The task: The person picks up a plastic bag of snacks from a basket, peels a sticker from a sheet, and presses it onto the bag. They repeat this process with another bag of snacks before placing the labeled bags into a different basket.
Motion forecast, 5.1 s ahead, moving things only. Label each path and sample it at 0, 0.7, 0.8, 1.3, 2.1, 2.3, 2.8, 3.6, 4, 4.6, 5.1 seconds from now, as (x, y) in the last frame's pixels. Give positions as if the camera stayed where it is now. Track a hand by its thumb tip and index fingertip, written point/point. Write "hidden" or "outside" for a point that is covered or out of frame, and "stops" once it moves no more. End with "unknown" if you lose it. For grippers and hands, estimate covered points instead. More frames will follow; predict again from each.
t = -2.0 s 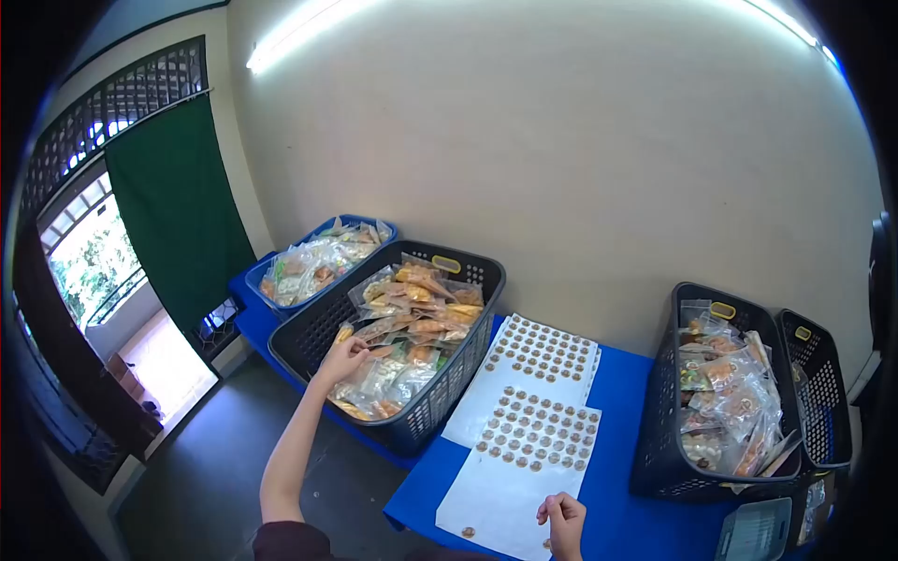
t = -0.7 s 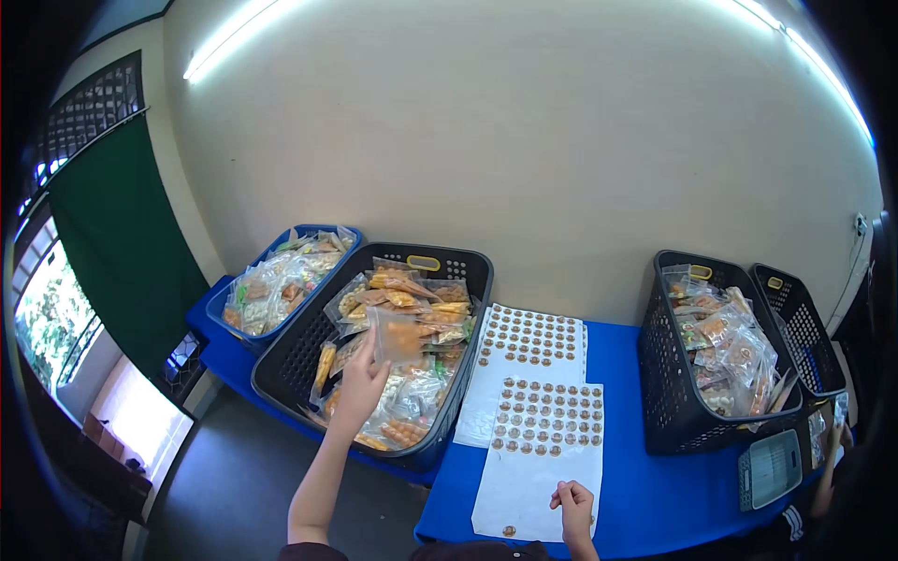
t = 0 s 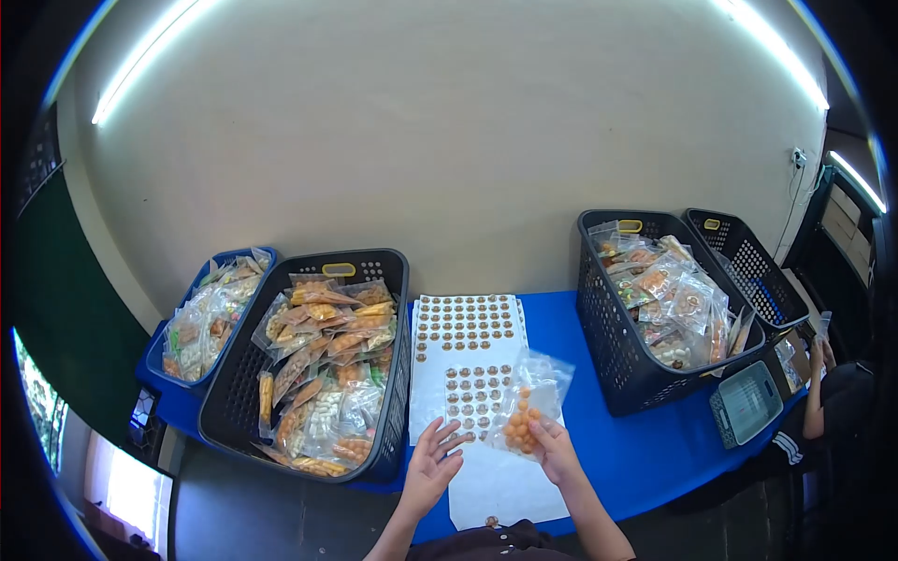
clear bag of orange snack balls: (530, 407) (488, 451) (489, 452) (475, 459) (443, 460) (436, 464) (462, 453) (540, 434) (557, 438) (555, 434) (561, 427)
round brown sticker: (517, 432) (517, 432) (517, 432) (517, 432) (517, 432) (515, 432) (507, 459) (542, 448) (555, 448) (550, 439) (560, 437)
left hand: (462, 460)/(445, 420) (482, 475)/(488, 474) (479, 477)/(481, 484) (470, 478)/(472, 492) (447, 466)/(448, 453) (443, 470)/(442, 458) (465, 459)/(462, 446) (526, 438)/(536, 434) (546, 444)/(546, 434) (557, 448)/(548, 430) (558, 441)/(555, 427)
right hand: (529, 426)/(519, 417) (500, 460)/(490, 478) (496, 463)/(489, 480) (491, 479)/(484, 495) (513, 446)/(524, 426) (512, 447)/(519, 430) (511, 468)/(509, 457) (561, 444)/(565, 422) (574, 446)/(579, 422) (572, 436)/(584, 416) (576, 428)/(573, 429)

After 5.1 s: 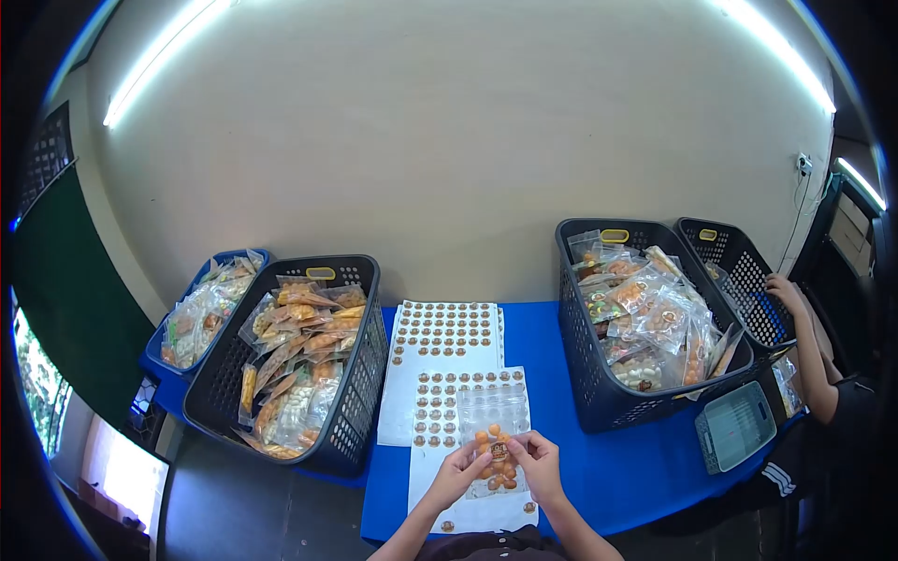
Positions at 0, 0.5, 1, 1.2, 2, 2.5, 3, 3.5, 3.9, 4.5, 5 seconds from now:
clear bag of orange snack balls: (495, 440) (502, 441) (487, 438) (492, 436) (507, 440) (505, 441) (519, 428) (504, 422) (502, 427) (510, 431) (499, 439)
round brown sticker: (498, 450) hidden hidden hidden hidden hidden hidden (506, 433) (502, 437) hidden hidden
left hand: (488, 454)/(492, 440) (496, 457)/(499, 440) (485, 438)/(490, 432) (489, 439)/(496, 435) (506, 449)/(505, 439) (498, 443)/(500, 437) (512, 452)/(515, 444) (496, 439)/(501, 434) (490, 437)/(498, 441) (504, 449)/(507, 446) (490, 446)/(491, 446)
right hand: (510, 443)/(508, 444) (509, 447)/(505, 445) (499, 450)/(497, 443) (504, 448)/(500, 443) (510, 446)/(511, 444) (505, 449)/(506, 442) (523, 429)/(525, 428) (511, 439)/(512, 434) (502, 451)/(505, 442) (511, 435)/(509, 436) (502, 440)/(502, 442)

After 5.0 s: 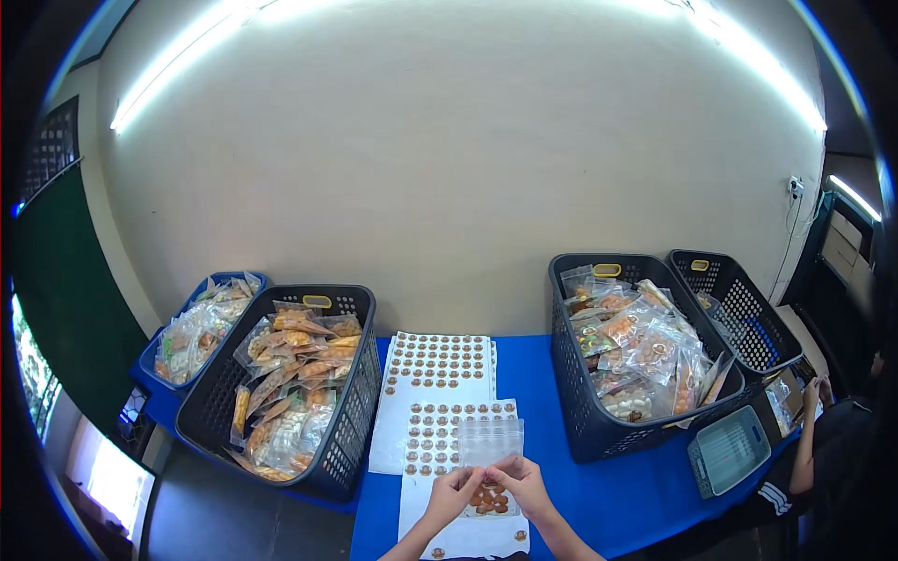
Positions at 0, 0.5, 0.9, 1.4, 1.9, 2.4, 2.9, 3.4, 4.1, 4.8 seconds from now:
clear bag of orange snack balls: (490, 468) (487, 463) (489, 463) (478, 473) (490, 486) (492, 474) (506, 462) (477, 468) (471, 479) (495, 445)
round brown sticker: hidden (492, 469) (494, 472) (478, 485) (491, 497) (494, 487) (503, 472) hidden hidden hidden
left hand: (481, 475)/(482, 475) (483, 467)/(487, 466) (483, 475)/(488, 468) (467, 450)/(471, 448) (490, 460)/(488, 458) (468, 461)/(466, 460) (463, 455)/(456, 436) (479, 465)/(475, 459) (455, 455)/(460, 459) (498, 478)/(489, 454)
right hand: (492, 469)/(493, 471) (493, 475)/(494, 471) (496, 479)/(494, 469) (484, 490)/(483, 474) (497, 462)/(498, 459) (513, 456)/(507, 453) (534, 446)/(525, 442) (500, 463)/(512, 446) (495, 467)/(492, 462) (511, 461)/(508, 447)

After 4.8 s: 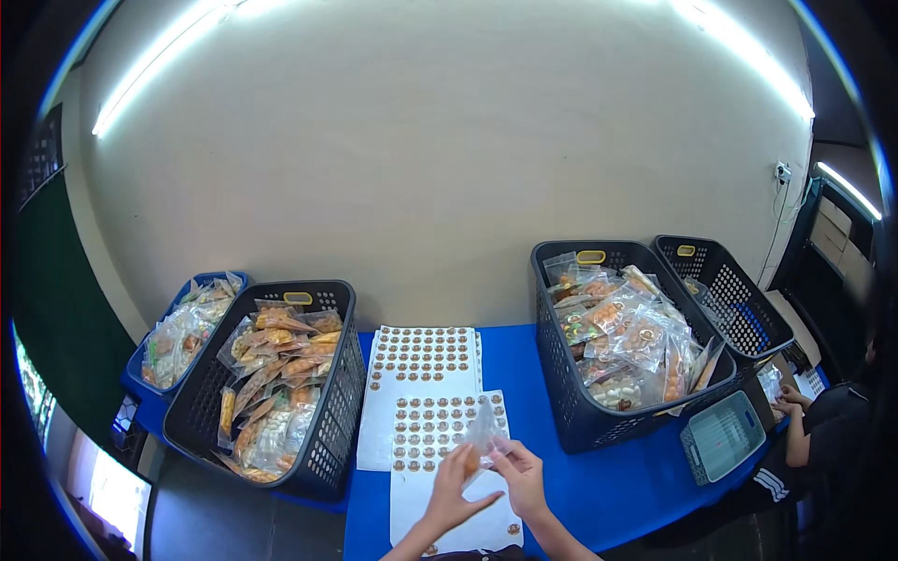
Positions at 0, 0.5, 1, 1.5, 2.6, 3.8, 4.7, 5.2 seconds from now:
clear bag of orange snack balls: (480, 439) (451, 445) (489, 413) (649, 321) (653, 311) stops
clear bag of orange snack balls: hidden hidden hidden hidden hidden (435, 458) (388, 454) (382, 456)
round brown sticker: hidden (453, 450) (494, 424) (653, 317) hidden hidden hidden hidden
white sheet of round stickers: (453, 473) (453, 473) (453, 473) (453, 473) (453, 473) (453, 473) (497, 474) (495, 475)
left hand: (484, 473)/(473, 448) (443, 459)/(445, 443) (448, 463)/(452, 446) (394, 469)/(400, 458) (273, 409)/(266, 402) (457, 493)/(431, 460) (397, 467)/(390, 454) (391, 470)/(384, 456)
right hand: (496, 455)/(493, 440) (474, 485)/(471, 486) (509, 455)/(505, 449) (642, 335)/(671, 318) (540, 486)/(537, 481) (446, 497)/(436, 488) (512, 512)/(524, 485) (490, 475)/(491, 463)

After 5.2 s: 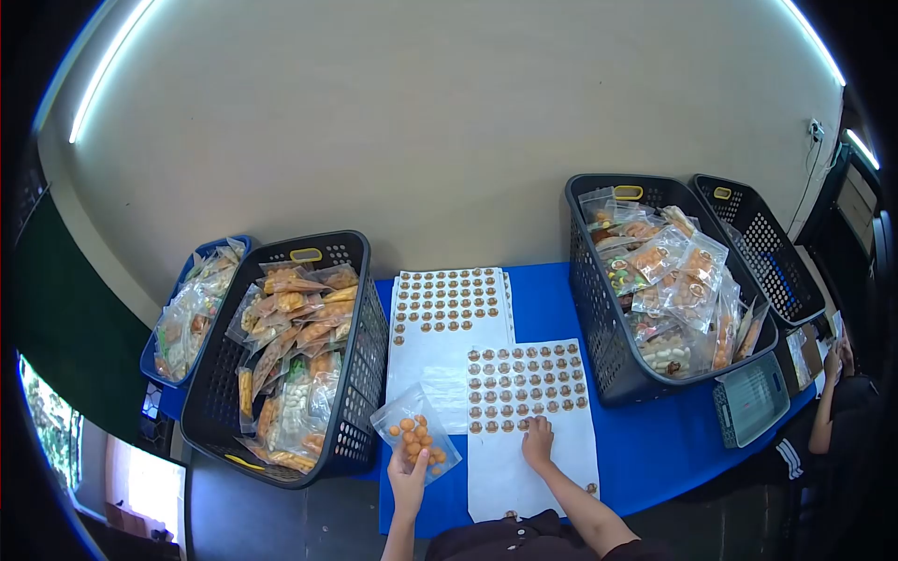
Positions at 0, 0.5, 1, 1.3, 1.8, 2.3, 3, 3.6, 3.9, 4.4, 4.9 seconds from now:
clear bag of orange snack balls: (415, 435) (425, 436) (423, 437) (436, 440) (453, 438) (454, 443) (508, 435) stops
round brown sticker: (523, 424) (523, 424) (523, 424) (523, 424) (523, 424) (524, 448) (513, 452) (508, 449) (507, 450) (504, 444) (511, 447)
left hand: (426, 451)/(416, 434) (435, 454)/(427, 437) (434, 453)/(425, 436) (447, 457)/(436, 440) (462, 456)/(452, 439) (460, 458)/(457, 444) (492, 447)/(506, 441) (498, 451)/(498, 436) (499, 452)/(498, 438) (494, 451)/(500, 441) (511, 463)/(505, 442)
right hand: (526, 435)/(528, 422) (527, 438)/(528, 422) (529, 441)/(528, 420) (529, 440)/(527, 424) (527, 443)/(533, 420) (526, 456)/(523, 447) (528, 451)/(546, 427) (522, 452)/(546, 433) (519, 452)/(545, 436) (512, 456)/(528, 431) (517, 449)/(518, 443)

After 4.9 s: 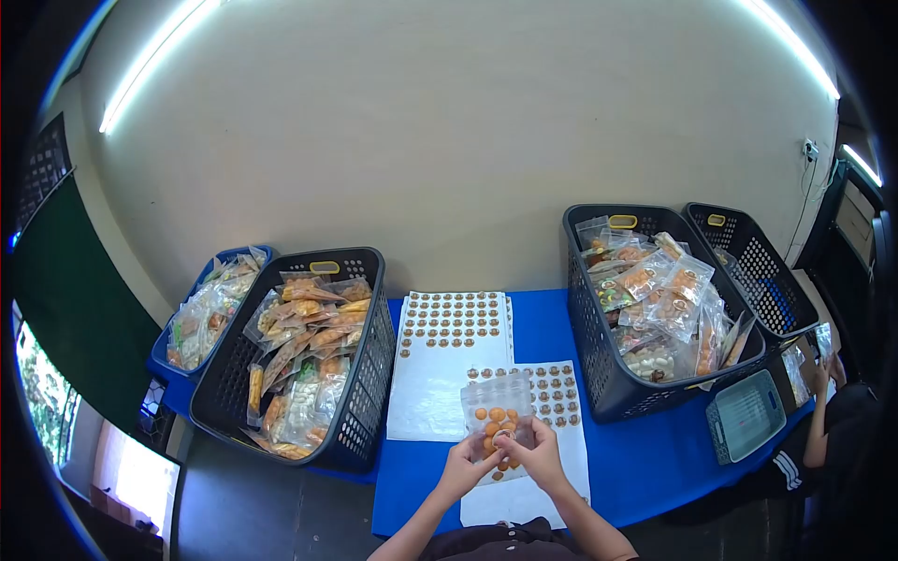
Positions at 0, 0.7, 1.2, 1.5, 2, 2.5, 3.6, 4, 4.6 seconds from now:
clear bag of orange snack balls: (498, 428) (497, 430) (493, 428) (500, 432) (498, 431) (502, 434) (502, 452) (495, 456) (488, 438)
round brown sticker: (501, 436) (498, 437) (494, 436) (501, 437) (501, 438) (502, 440) (507, 462) (498, 466) (491, 444)
left hand: (500, 452)/(496, 435) (494, 440)/(495, 433) (485, 433)/(490, 433) (499, 449)/(497, 434) (491, 435)/(498, 438) (502, 449)/(503, 441) (502, 455)/(505, 452) (493, 426)/(494, 422) (460, 412)/(479, 418)
right hand: (505, 435)/(507, 430) (500, 442)/(507, 435) (504, 442)/(504, 428) (510, 432)/(509, 433) (499, 448)/(505, 435) (508, 437)/(510, 438) (523, 427)/(522, 419) (507, 429)/(507, 429) (513, 432)/(516, 433)

